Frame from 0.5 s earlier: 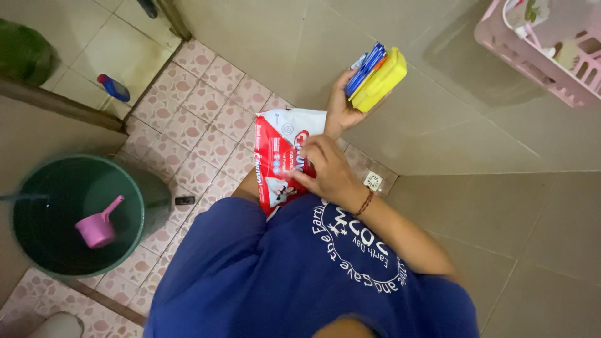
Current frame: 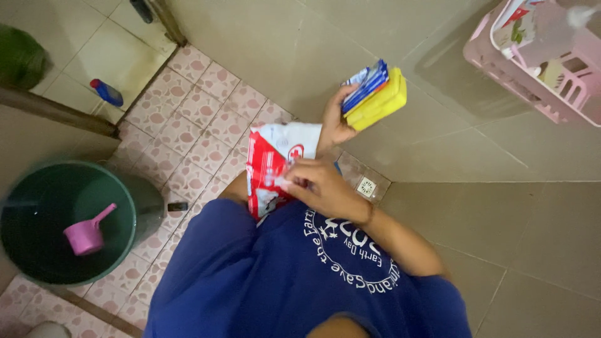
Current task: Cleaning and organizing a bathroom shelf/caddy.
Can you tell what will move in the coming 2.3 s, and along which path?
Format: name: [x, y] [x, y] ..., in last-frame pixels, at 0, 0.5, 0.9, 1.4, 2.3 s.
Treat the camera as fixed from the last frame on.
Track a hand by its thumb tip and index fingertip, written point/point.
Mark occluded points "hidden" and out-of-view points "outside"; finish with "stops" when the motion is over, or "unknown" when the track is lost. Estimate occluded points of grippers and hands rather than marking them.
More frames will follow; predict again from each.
bundle of yellow sponge and blue sachets: [374, 96] [375, 111] [370, 114] [385, 114] [367, 102]
red and white wet wipes pack: [279, 164] [293, 183] [284, 178] [276, 178] [283, 173]
white wet wipe: hidden [349, 189] [394, 182] [308, 149] [415, 116]
left hand: [354, 87]/[377, 90] [355, 100]/[377, 99] [349, 103]/[377, 107] [362, 102]/[390, 103] [349, 102]/[375, 102]
right hand: [285, 187]/[291, 184] [421, 178]/[420, 185] [436, 170]/[416, 154] [327, 169]/[326, 170] [432, 107]/[515, 79]

